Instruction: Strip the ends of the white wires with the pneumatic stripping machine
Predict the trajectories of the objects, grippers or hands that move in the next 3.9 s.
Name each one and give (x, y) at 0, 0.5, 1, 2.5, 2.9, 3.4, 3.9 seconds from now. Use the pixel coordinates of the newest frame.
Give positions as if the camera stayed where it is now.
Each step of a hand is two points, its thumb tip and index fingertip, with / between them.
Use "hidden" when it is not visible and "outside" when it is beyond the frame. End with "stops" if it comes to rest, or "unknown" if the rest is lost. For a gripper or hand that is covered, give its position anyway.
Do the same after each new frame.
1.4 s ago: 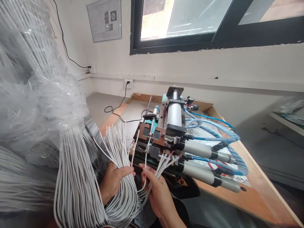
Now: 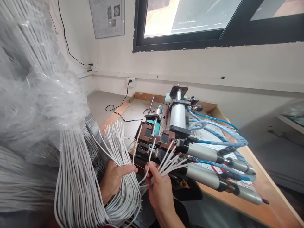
bundle of white wires: (123, 166) (126, 167) (125, 168) (123, 167) (118, 166) (121, 168) (130, 171)
small bunch of stripped white wires: (164, 171) (159, 165) (165, 173) (160, 186) (153, 194) (178, 198) (181, 201)
single white wire: hidden hidden hidden (141, 170) (132, 181) (145, 194) (157, 193)
left hand: (136, 168)/(134, 164) (138, 170)/(137, 163) (134, 168)/(132, 163) (133, 166)/(131, 160) (130, 163)/(127, 156) (133, 169)/(130, 160) (142, 173)/(138, 161)
right hand: (149, 162)/(149, 167) (146, 158)/(141, 159) (150, 167)/(146, 167) (142, 182)/(138, 180) (135, 194)/(132, 195) (157, 190)/(156, 183) (158, 191)/(154, 191)

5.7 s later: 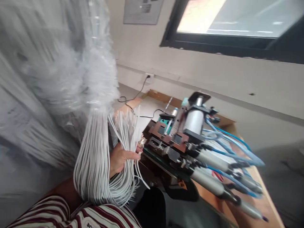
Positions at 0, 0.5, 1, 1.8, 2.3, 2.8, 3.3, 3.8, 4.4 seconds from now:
bundle of white wires: (129, 152) (129, 148) (142, 147) (147, 144) (137, 144) (130, 155) (135, 154) (137, 150) (140, 146)
red-handled cutters: hidden hidden (188, 172) (180, 160) hidden hidden hidden hidden hidden
single white wire: (142, 177) (141, 172) (153, 173) (157, 169) (153, 163) (151, 169) (144, 166) (154, 150) (161, 145)
left hand: (139, 156)/(139, 148) (140, 152)/(140, 143) (153, 154)/(153, 141) (159, 152)/(160, 139) (149, 149)/(147, 140) (142, 158)/(144, 150) (144, 153)/(144, 149) unknown

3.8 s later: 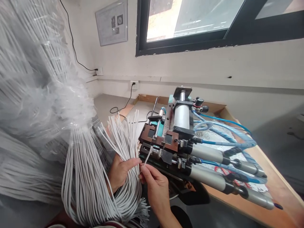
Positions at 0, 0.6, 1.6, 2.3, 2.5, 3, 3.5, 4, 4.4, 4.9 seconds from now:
bundle of white wires: (129, 163) (131, 158) (129, 167) (131, 170) (131, 169) (128, 166) (128, 163) (131, 167) (128, 165) (130, 171)
small bunch of stripped white wires: hidden hidden (166, 176) (162, 169) (165, 171) (154, 171) (168, 167) (161, 163) (170, 165) (165, 164)
single white wire: (147, 158) (153, 151) hidden hidden hidden hidden hidden hidden hidden hidden
right hand: (143, 167)/(139, 165) (153, 154)/(150, 156) (152, 171)/(148, 171) (148, 167)/(146, 171) (151, 166)/(150, 172) (138, 173)/(137, 171) (153, 161)/(149, 163) (144, 162)/(141, 164) (152, 159)/(151, 162) (151, 160)/(146, 160)

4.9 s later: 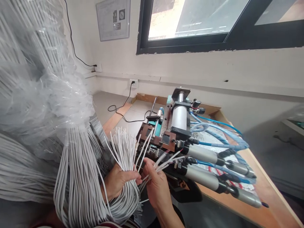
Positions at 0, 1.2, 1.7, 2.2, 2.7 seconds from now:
small bunch of stripped white wires: (162, 165) (163, 173) (152, 187) (149, 194) (161, 193)
single white wire: hidden hidden (137, 198) (140, 209) (140, 198)
left hand: (139, 175)/(138, 174) (133, 167)/(132, 166) (137, 170)/(134, 166) (143, 181)/(140, 173) (140, 176)/(138, 173)
right hand: (149, 160)/(144, 160) (147, 172)/(143, 172) (142, 188)/(138, 203) (136, 183)/(140, 196) (141, 190)/(139, 187)

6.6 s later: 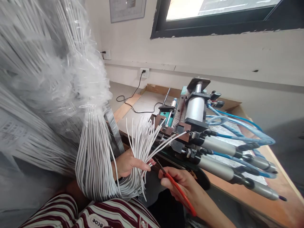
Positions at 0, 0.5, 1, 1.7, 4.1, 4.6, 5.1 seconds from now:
bundle of white wires: (139, 161) (135, 153) (138, 149) (135, 142) (127, 145) (130, 149) (131, 148)
single white wire: hidden (150, 173) (152, 168) (163, 143) hidden (146, 167) (143, 166)
left hand: (151, 169)/(152, 162) (148, 156)/(147, 151) (149, 150)/(148, 144) (147, 139)/(145, 136) (138, 140)/(135, 137) (144, 149)/(139, 146) (144, 146)/(139, 143)

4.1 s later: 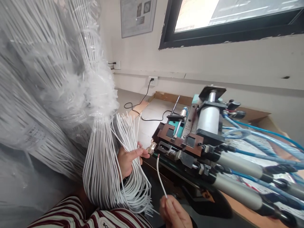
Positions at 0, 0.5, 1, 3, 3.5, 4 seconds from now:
bundle of white wires: (133, 153) (136, 158) (137, 157) (133, 158) (133, 163) (138, 164)
single white wire: hidden (151, 179) (149, 178) (159, 167) (150, 199) (154, 193)
left hand: (143, 149)/(142, 146) (151, 160)/(145, 155) (150, 156)/(145, 153) (145, 158)/(145, 149) (143, 164)/(144, 158) (151, 164)/(149, 165)

